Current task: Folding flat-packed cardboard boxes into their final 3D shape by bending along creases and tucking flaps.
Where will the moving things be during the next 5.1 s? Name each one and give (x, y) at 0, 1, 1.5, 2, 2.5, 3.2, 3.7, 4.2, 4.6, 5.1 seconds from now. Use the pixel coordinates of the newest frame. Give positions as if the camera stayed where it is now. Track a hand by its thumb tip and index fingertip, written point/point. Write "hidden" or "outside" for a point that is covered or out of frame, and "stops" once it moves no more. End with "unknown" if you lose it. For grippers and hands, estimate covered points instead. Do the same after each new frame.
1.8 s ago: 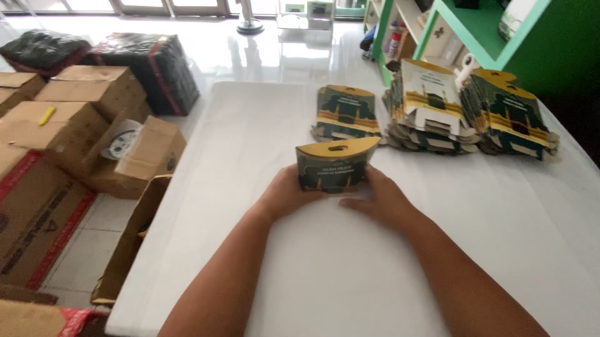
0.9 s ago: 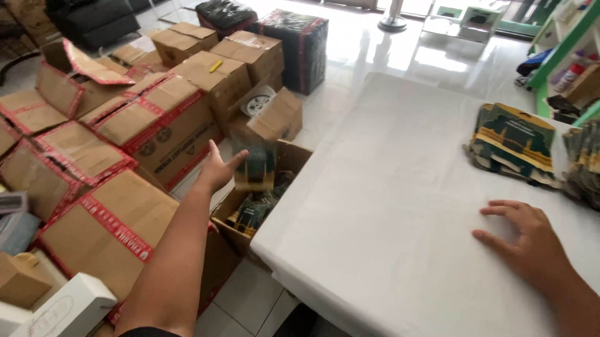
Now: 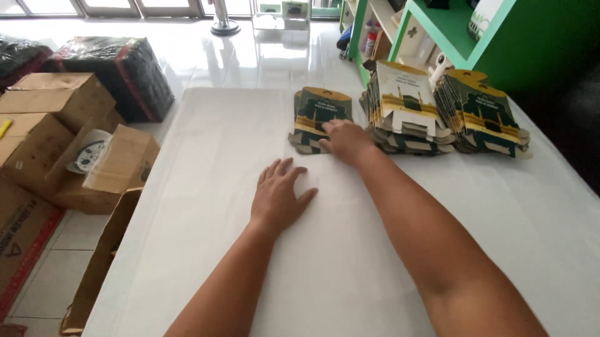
green and gold cardboard box: (323, 116) (325, 182) (332, 202) (331, 171) (338, 183) (341, 178) (340, 190) (334, 189) stops
left hand: (314, 192)/(305, 172) (273, 158)/(289, 156) (317, 181)/(321, 176) (305, 167)/(312, 161) (352, 225)/(320, 141) (347, 220)/(314, 142) (312, 208)/(327, 188) (304, 186)/(316, 177) (312, 180)/(330, 168) (337, 207)/(335, 187)
right hand: (321, 141)/(325, 127) (361, 155)/(368, 160) (349, 176)/(360, 146) (355, 173)/(343, 166) (355, 192)/(348, 152) (347, 191)/(349, 167) (340, 199)/(342, 177) (353, 193)/(349, 182) (336, 213)/(346, 194) (338, 202)/(345, 189)

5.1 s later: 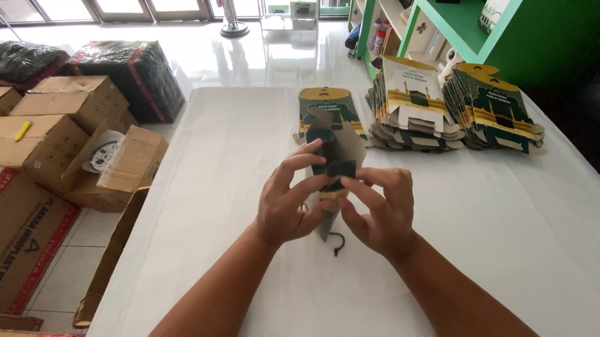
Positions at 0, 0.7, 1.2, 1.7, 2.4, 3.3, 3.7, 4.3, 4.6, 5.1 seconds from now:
green and gold cardboard box: (331, 178) (330, 176) (331, 176) (324, 171) (338, 167) (327, 164) (326, 164) (333, 163) (339, 171) (340, 173)
left hand: (336, 202)/(334, 182) (326, 201)/(323, 188) (329, 199)/(325, 192) (309, 177)/(278, 127) (347, 200)/(347, 180) (343, 203)/(335, 196) (340, 202)/(330, 197) (323, 179)/(305, 166) (332, 188)/(327, 178) (334, 194)/(317, 192)
right hand: (338, 197)/(344, 183) (338, 199)/(340, 186) (334, 200)/(345, 192) (350, 181)/(367, 172) (348, 181)/(344, 167) (343, 195)/(346, 190) (348, 196)/(341, 191) (369, 186)/(358, 163) (334, 186)/(343, 175) (339, 178)/(345, 185)

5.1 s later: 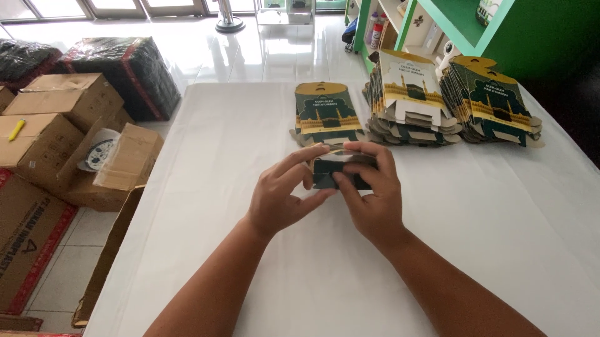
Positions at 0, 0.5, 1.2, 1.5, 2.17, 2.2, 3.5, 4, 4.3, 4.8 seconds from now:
green and gold cardboard box: (337, 168) (337, 166) (322, 170) (322, 168) (322, 167) (322, 168) (322, 167) (320, 157) (325, 154) (318, 161)
left hand: (331, 189)/(314, 187) (332, 188)/(311, 189) (317, 178)/(323, 173) (329, 185)/(329, 174) (333, 192)/(330, 173) (334, 192)/(331, 173) (329, 187)/(325, 179) (327, 172)/(317, 146) (317, 167)/(310, 150) (311, 164)/(283, 144)
right hand: (336, 173)/(342, 180) (337, 176)/(344, 186) (337, 180)/(329, 160) (331, 180)/(331, 167) (330, 180)/(331, 171) (330, 180)/(331, 171) (323, 188)/(329, 168) (337, 172)/(334, 152) (351, 167)/(350, 146) (329, 185)/(347, 158)

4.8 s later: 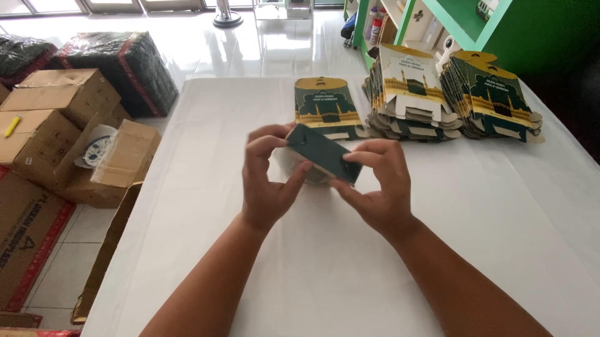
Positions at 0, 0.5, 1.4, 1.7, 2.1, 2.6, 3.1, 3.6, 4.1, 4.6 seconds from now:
green and gold cardboard box: (319, 157) (334, 171) (324, 163) (331, 165) (333, 166) (336, 160) (334, 173) (332, 172) (333, 171) (336, 127)
left hand: (311, 160)/(284, 140) (349, 214)/(333, 176) (335, 199)/(319, 173) (339, 202)/(325, 178) (342, 201)/(328, 177) (341, 202)/(326, 145) (333, 201)/(315, 155) (332, 207)/(320, 164) (343, 206)/(318, 161) (293, 150)/(266, 127)
right hand: (329, 182)/(348, 155) (354, 190)/(351, 136) (339, 185)/(346, 137) (339, 176)/(352, 139) (337, 183)/(351, 142) (338, 177)/(349, 140) (336, 200)/(356, 152) (337, 198)/(350, 165) (337, 194)/(354, 164) (356, 152)/(412, 120)

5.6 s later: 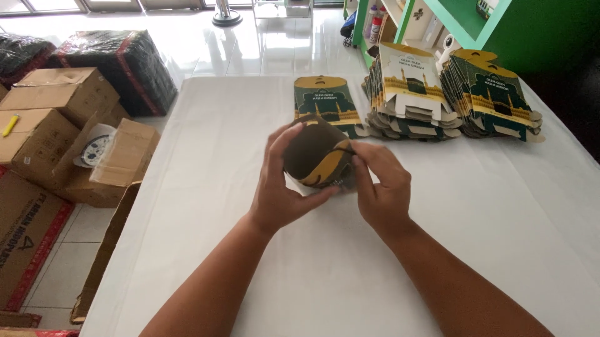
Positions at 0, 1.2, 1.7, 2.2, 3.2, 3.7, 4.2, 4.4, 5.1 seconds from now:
green and gold cardboard box: (319, 157) (324, 164) (321, 162) (322, 164) (319, 164) (319, 163) (317, 163) (317, 164) (324, 170)
left hand: (337, 189)/(292, 121) (333, 189)/(325, 141) (309, 166)/(313, 136) (306, 155)/(315, 142) (287, 147)/(312, 143) (293, 153)/(290, 125) (299, 159)/(293, 146) (299, 160)/(296, 150) (292, 163)/(302, 163)
right hand: (357, 156)/(344, 147) (342, 177)/(348, 166) (342, 170)/(342, 147) (342, 168)/(343, 148) (336, 170)/(343, 143) (335, 173)/(347, 142) (334, 172)/(344, 141) (336, 172)/(345, 152) (371, 165)/(341, 153)

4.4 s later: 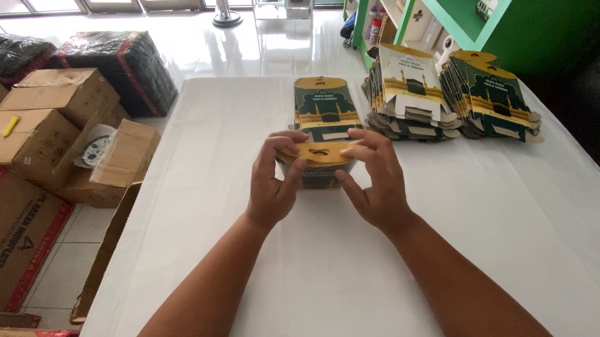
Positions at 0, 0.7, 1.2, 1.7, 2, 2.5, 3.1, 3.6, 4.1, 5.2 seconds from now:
green and gold cardboard box: (318, 164) (324, 170) (327, 174) (334, 174) (335, 169) (328, 155) (139, 154) (99, 268) hidden hidden
left hand: (300, 160)/(296, 150) (292, 163)/(302, 164) (317, 159)/(297, 128) (306, 165)/(316, 162) (304, 157)/(312, 152) (322, 186)/(303, 152) (140, 186)/(120, 188) (47, 229)/(56, 229) (285, 157)/(281, 145) (312, 178)/(307, 166)
right hand: (336, 172)/(345, 152) (371, 165)/(341, 154) (333, 173)/(347, 161) (374, 163)/(354, 159) (368, 158)/(362, 143) (325, 181)/(352, 149) (324, 208)/(316, 183) (325, 209)/(317, 181) (312, 184)/(316, 173) (309, 139)/(324, 136)

